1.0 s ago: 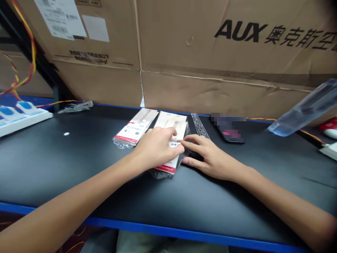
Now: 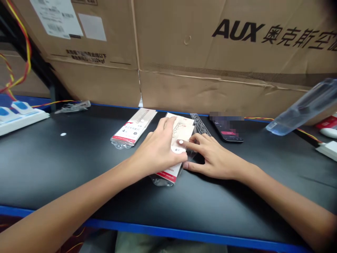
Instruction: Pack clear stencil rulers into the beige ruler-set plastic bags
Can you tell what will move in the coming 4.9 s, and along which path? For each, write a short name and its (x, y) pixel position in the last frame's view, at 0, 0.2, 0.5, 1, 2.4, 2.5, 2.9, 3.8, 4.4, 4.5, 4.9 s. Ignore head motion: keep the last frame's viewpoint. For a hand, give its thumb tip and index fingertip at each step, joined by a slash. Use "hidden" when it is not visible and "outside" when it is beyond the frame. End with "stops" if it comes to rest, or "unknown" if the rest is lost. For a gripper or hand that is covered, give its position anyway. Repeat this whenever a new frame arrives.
beige ruler-set plastic bag: (173, 146) (173, 147) (175, 146) (174, 146) (186, 144) (186, 143) (185, 147) (185, 128) (150, 125) (148, 125) (135, 124)
clear stencil ruler: (176, 144) (175, 145) (175, 144) (171, 142) (178, 139) (178, 138) (178, 141) (182, 123) hidden hidden hidden
left hand: (183, 153)/(178, 119) (184, 155)/(179, 119) (185, 155)/(180, 120) (179, 139)/(170, 130) (192, 135)/(187, 122) (192, 136)/(187, 122) (196, 143)/(189, 127) (177, 137)/(176, 123) unknown
right hand: (185, 165)/(178, 142) (185, 166)/(178, 143) (185, 165)/(179, 144) (197, 144)/(191, 142) (198, 139)/(197, 124) (197, 139)/(195, 126) (194, 145)/(188, 139) (202, 128)/(199, 129) (198, 146)/(195, 137) (198, 146)/(195, 137) (201, 144)/(197, 138)

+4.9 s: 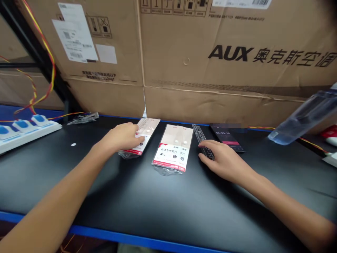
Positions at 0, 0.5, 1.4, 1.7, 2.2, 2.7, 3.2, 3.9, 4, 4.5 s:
beige ruler-set plastic bag: (173, 148) (174, 146) (170, 138) (169, 139) (168, 137) (169, 136) (169, 137) (168, 136) (168, 136) (170, 139)
clear stencil ruler: (202, 141) (204, 144) (196, 161) (194, 167) (193, 164) (195, 149) stops
left hand: (145, 138)/(140, 134) (175, 153)/(167, 137) (175, 141)/(172, 135) (173, 142)/(168, 132) (171, 143)/(167, 129) (169, 142)/(171, 131) (169, 138)/(172, 132) (168, 137)/(170, 131) (169, 136)/(170, 131) (170, 141)/(172, 132)
right hand: (203, 154)/(199, 148) (208, 154)/(202, 142) (195, 164)/(194, 156) (195, 171)/(191, 161) (196, 169)/(191, 162) (197, 153)/(196, 145) stops

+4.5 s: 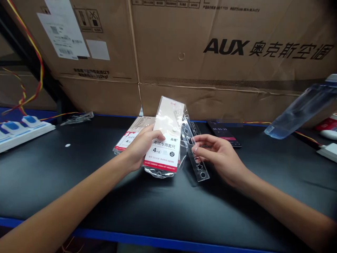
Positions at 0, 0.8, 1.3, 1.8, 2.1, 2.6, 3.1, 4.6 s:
beige ruler-set plastic bag: (166, 136) (175, 144) (174, 140) (174, 139) (175, 138) (175, 143) (176, 146) (176, 155)
clear stencil ruler: (193, 145) (190, 148) (186, 139) (181, 136) (176, 135) (179, 138) (179, 140) (176, 146)
left hand: (166, 138)/(168, 129) (176, 148)/(180, 135) (175, 143)/(177, 133) (177, 141)/(178, 131) (178, 140)/(178, 130) (176, 144)/(179, 131) (176, 145)/(179, 132) (179, 142)/(179, 144)
right hand: (193, 148)/(193, 142) (190, 151)/(194, 147) (192, 151)/(190, 141) (193, 151)/(189, 143) (195, 149)/(193, 144) (197, 146)/(193, 137) (197, 146)/(196, 138) (191, 170)/(180, 147)

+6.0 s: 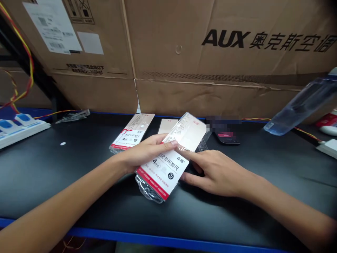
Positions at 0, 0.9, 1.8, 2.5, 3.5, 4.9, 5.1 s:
beige ruler-set plastic bag: (172, 155) (172, 136) (169, 149) (130, 131) (134, 132) stops
beige ruler-set plastic bag: (166, 126) (166, 126) (166, 126) (166, 126) (166, 126) (172, 157) (173, 157)
clear stencil ruler: (169, 144) (166, 128) (165, 142) hidden hidden hidden hidden
clear stencil ruler: (203, 144) (203, 144) (203, 144) (203, 144) (191, 138) (188, 138) (190, 136)
left hand: (181, 144)/(182, 147) (172, 140)/(175, 133) (183, 149)/(183, 139) (141, 129)/(134, 118) (142, 125)/(134, 117) (182, 170)/(185, 147) (179, 168)/(189, 153)
right hand: (184, 176)/(174, 148) (190, 159)/(184, 129) (192, 156)/(189, 136) (194, 151)/(188, 145) (203, 152)/(196, 140) (191, 145)/(188, 151) (192, 142)/(190, 153)

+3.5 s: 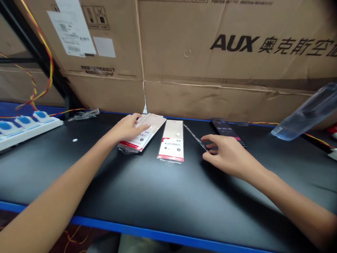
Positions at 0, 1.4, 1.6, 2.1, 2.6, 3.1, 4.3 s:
beige ruler-set plastic bag: (172, 141) (179, 157) (179, 157) (178, 157) (179, 160) (178, 160) (169, 153)
clear stencil ruler: (197, 139) (195, 139) (197, 137) (208, 160) (200, 152) (205, 156) (208, 162)
left hand: (149, 125)/(141, 118) (188, 170)/(191, 148) (185, 168)/(195, 154) (189, 169)/(189, 159) (188, 175)/(191, 167) (194, 175)/(187, 163) (181, 162)/(175, 152)
right hand: (208, 154)/(201, 142) (197, 146)/(193, 152) (199, 143)/(196, 154) (197, 148)/(192, 138) (197, 149)/(190, 136) (200, 150)/(192, 140) (202, 159)/(193, 146)

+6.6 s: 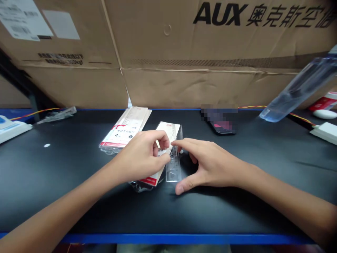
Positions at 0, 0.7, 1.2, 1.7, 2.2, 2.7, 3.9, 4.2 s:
beige ruler-set plastic bag: (160, 154) (162, 157) (159, 158) (160, 157) (160, 156) (160, 155) (166, 158) (167, 158)
clear stencil ruler: (173, 155) (171, 159) (166, 162) (165, 162) hidden hidden (164, 150) (164, 150)
left hand: (162, 155)/(165, 152) (165, 160)/(167, 155) (165, 162)/(167, 158) (164, 161)/(165, 156) (164, 159)/(165, 155) (165, 156)/(167, 158) (168, 158)/(174, 155) (170, 159)/(177, 151)
right hand: (179, 195)/(171, 150) (175, 176)/(174, 159) (173, 178)/(169, 166) (170, 176)/(168, 164) (173, 170)/(168, 163) (170, 169)/(166, 162) (185, 149)/(178, 146) (183, 149)/(177, 151)

